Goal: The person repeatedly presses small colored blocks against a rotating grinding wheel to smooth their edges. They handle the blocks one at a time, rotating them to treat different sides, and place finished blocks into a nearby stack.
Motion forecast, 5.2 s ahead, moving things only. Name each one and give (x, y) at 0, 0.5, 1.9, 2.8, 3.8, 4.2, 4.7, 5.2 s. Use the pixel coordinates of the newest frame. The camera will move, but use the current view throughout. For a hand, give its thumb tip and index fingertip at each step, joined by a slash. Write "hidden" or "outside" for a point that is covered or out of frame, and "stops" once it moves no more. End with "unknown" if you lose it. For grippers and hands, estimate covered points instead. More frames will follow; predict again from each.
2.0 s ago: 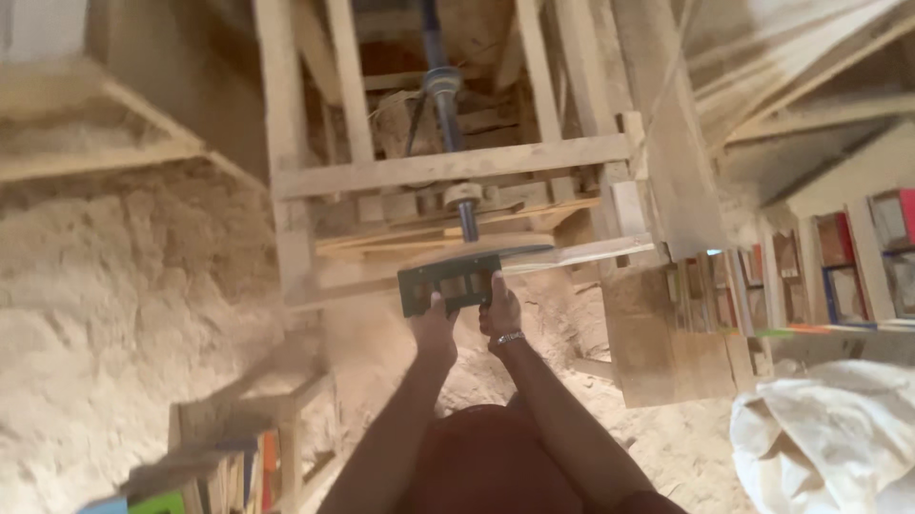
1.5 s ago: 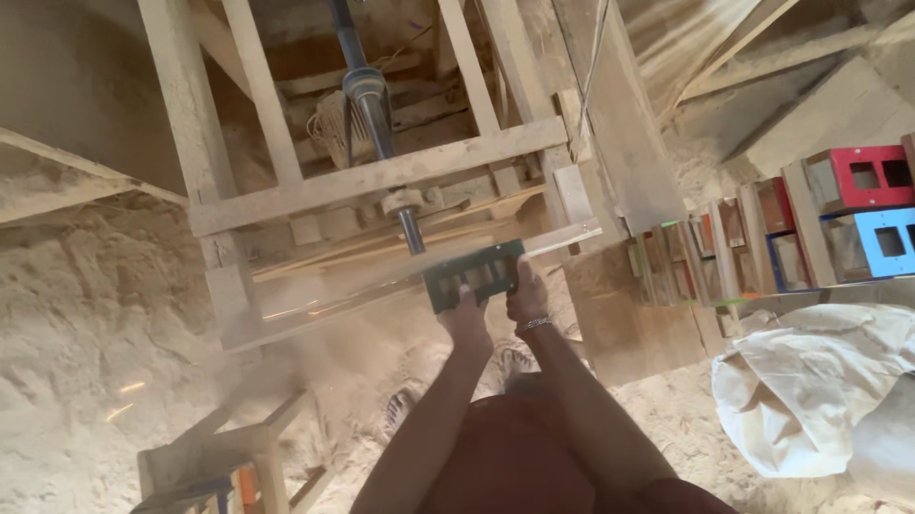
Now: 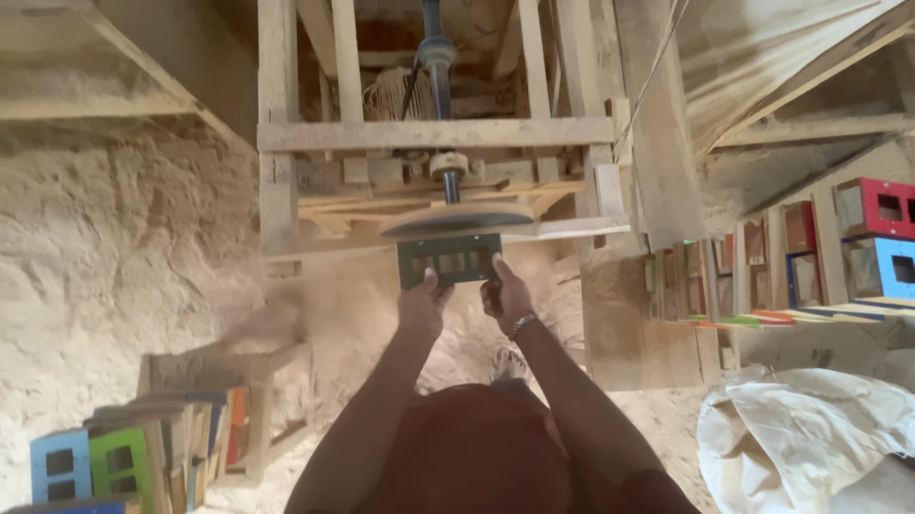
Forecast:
dark green wooden block with three holes: (450, 261) (498, 243) (447, 272) (535, 264) (454, 263) (438, 238) (491, 243) (566, 225)
left hand: (432, 271)/(429, 266) (483, 254)/(479, 252) (436, 261)/(442, 273) (524, 252)/(519, 260) (433, 271)/(438, 261) (441, 247)/(435, 246) (480, 242)/(484, 238) (552, 224)/(555, 225)
right hand: (500, 257)/(491, 277) (546, 233)/(529, 259) (461, 262)/(464, 273) (552, 246)/(540, 268) (500, 263)/(480, 264) (478, 232)/(467, 236) (533, 236)/(519, 239) (609, 220)/(586, 219)

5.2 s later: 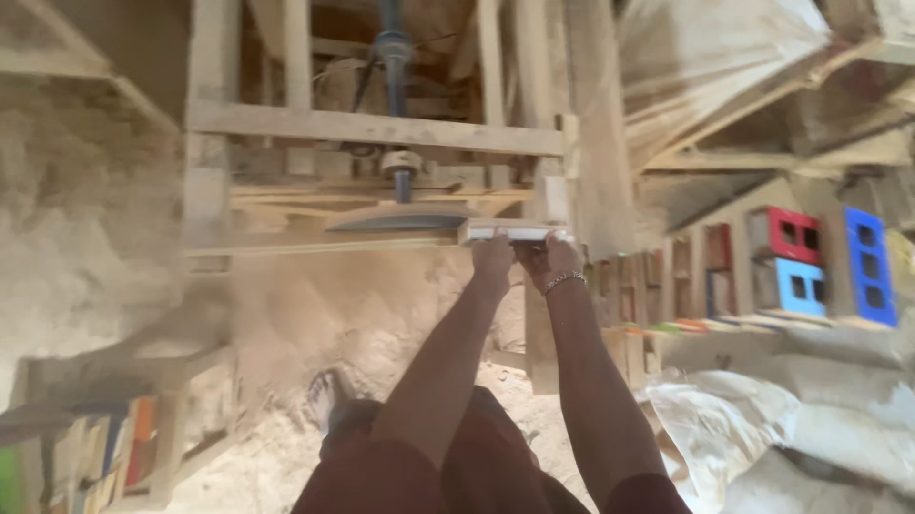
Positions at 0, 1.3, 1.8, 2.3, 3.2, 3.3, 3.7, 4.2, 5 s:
dark green wooden block with three holes: (515, 233) (846, 253) stops
dark blue wooden block with three holes: outside outside outside outside (397, 321) (385, 286) (334, 253) (439, 252) (490, 330)
left hand: (502, 230)/(505, 231) (366, 358)/(362, 358) (140, 427)/(98, 439) (61, 491)/(25, 494) (378, 330)/(378, 326) (367, 298)/(365, 293) (322, 257)/(327, 258) (432, 258)/(423, 255) (469, 328)/(441, 307)
right hand: (555, 230)/(534, 228) (812, 314)/(834, 271) (496, 325)/(500, 306) (404, 345)/(406, 329) (447, 321)/(432, 321) (436, 286)/(416, 295) (389, 244)/(378, 276) (492, 245)/(476, 275) (515, 309)/(529, 298)

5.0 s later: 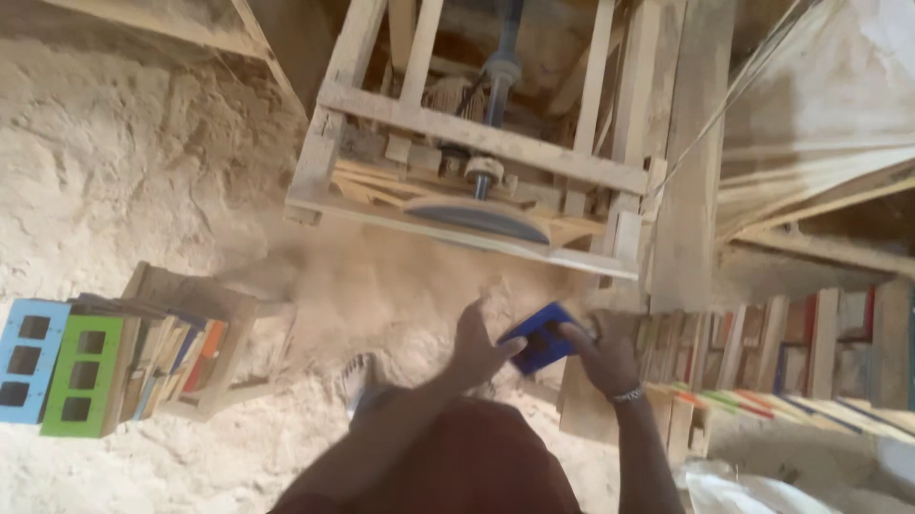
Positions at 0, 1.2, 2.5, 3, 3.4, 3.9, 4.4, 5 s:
dark blue wooden block with three holes: (540, 338) (525, 286) (426, 242) (506, 252) (557, 265) (516, 356) (457, 265) (483, 277)
left hand: (519, 333)/(497, 308) (515, 268)/(512, 277) (411, 246)/(412, 240) (491, 261)/(480, 252) (543, 269)/(530, 264) (502, 352)/(496, 324) (447, 250)/(450, 262) (474, 261)/(472, 267)
right hand: (569, 325)/(584, 320) (527, 281)/(528, 289) (471, 250)/(455, 268) (555, 255)/(538, 276) (605, 266)/(583, 289) (536, 335)/(550, 328) (474, 255)/(454, 271) (498, 269)/(487, 294)

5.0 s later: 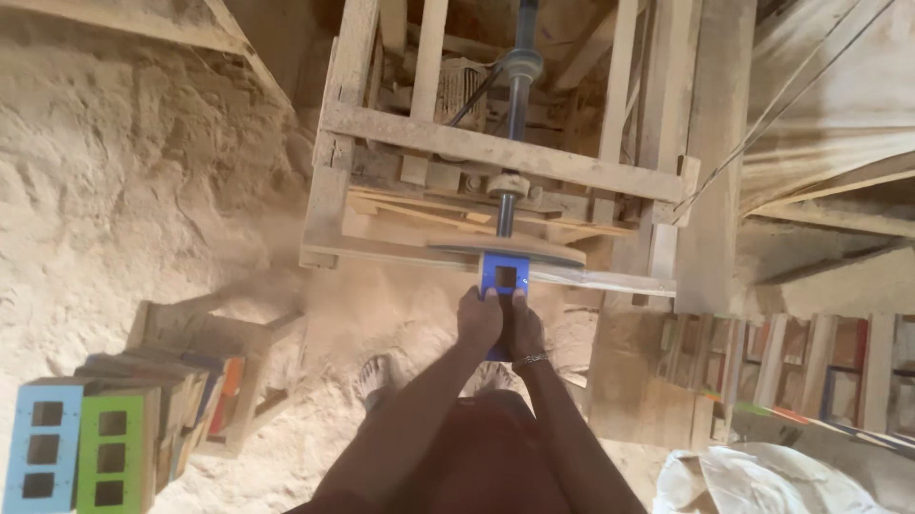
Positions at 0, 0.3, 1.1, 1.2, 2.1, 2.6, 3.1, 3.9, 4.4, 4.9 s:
dark blue wooden block with three holes: (502, 304) (521, 302) (565, 346) (542, 348) (487, 251) (521, 263) (574, 257) outside outside hidden
left hand: (491, 286)/(488, 289) (509, 287)/(505, 291) (563, 343)/(540, 324) (545, 358)/(536, 345) (467, 249)/(473, 248) (504, 262)/(507, 265) (566, 262)/(564, 256) (555, 379)/(556, 370) (440, 358)/(442, 362) (338, 389)/(332, 380)
right hand: (515, 290)/(502, 310) (539, 289)/(518, 306) (568, 345)/(587, 347) (551, 369)/(575, 364) (530, 262)/(507, 258) (559, 272)/(547, 269) (615, 272)/(600, 267) outside outside (693, 200)/(727, 188)

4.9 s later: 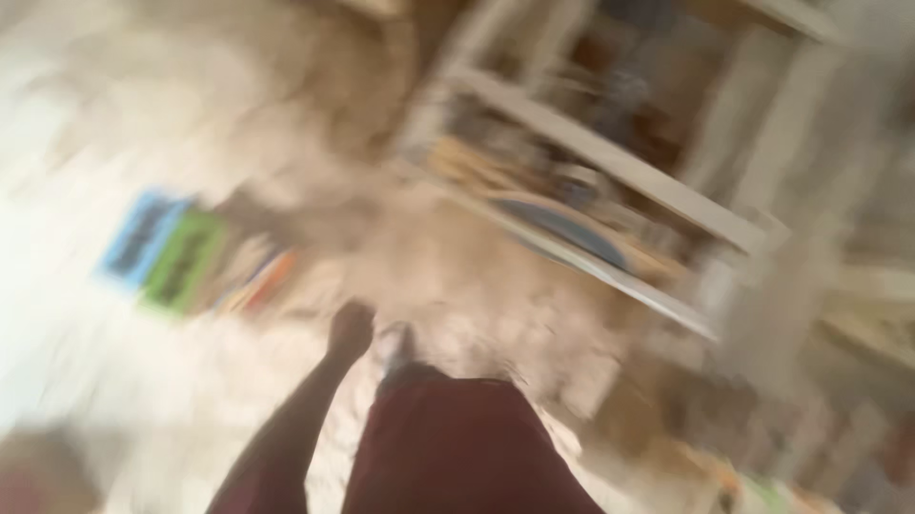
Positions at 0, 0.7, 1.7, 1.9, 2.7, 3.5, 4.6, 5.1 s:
lime green wooden block with three holes: (183, 261) (297, 235) (567, 285) (551, 248) (666, 342) (587, 304) (686, 361) outside
left hand: (371, 309)/(372, 300) (334, 256)/(337, 264) (534, 285)/(533, 284) (521, 259)/(521, 260) (619, 339)/(603, 328) (536, 299)/(539, 296) (619, 351)/(619, 340) (591, 484)/(600, 439)
right hand: (788, 319)/(832, 327) (486, 385)/(500, 362) (589, 318)/(560, 315) (576, 285)/(547, 297) (681, 372)/(650, 380) (608, 332)/(582, 334) (683, 381)/(654, 379) outside

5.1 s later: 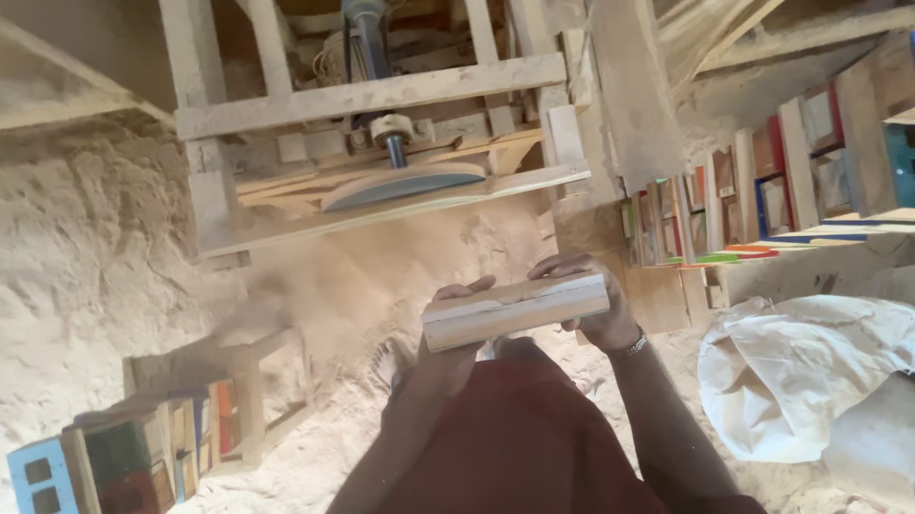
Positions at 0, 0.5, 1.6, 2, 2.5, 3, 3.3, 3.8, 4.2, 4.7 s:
lime green wooden block with three holes: (516, 310) (490, 325) (397, 249) (424, 250) (459, 241) (486, 229) (495, 296) (374, 236) (355, 225) (443, 212)
left hand: (493, 328)/(472, 293) (438, 351)/(440, 325) (378, 239)/(392, 248) (401, 240)/(411, 250) (437, 225)/(443, 234) (470, 214)/(472, 224) (470, 294)/(466, 274) (355, 253)/(352, 242) (340, 242)/(335, 230) (432, 228)/(420, 217)
right hand: (563, 330)/(555, 275) (528, 346)/(526, 291) (406, 227)/(411, 242) (433, 242)/(441, 233) (468, 226)/(477, 226) (495, 203)/(498, 217) (492, 272)/(496, 275) (426, 227)/(414, 245) (398, 210)/(394, 235) (492, 196)/(481, 220)

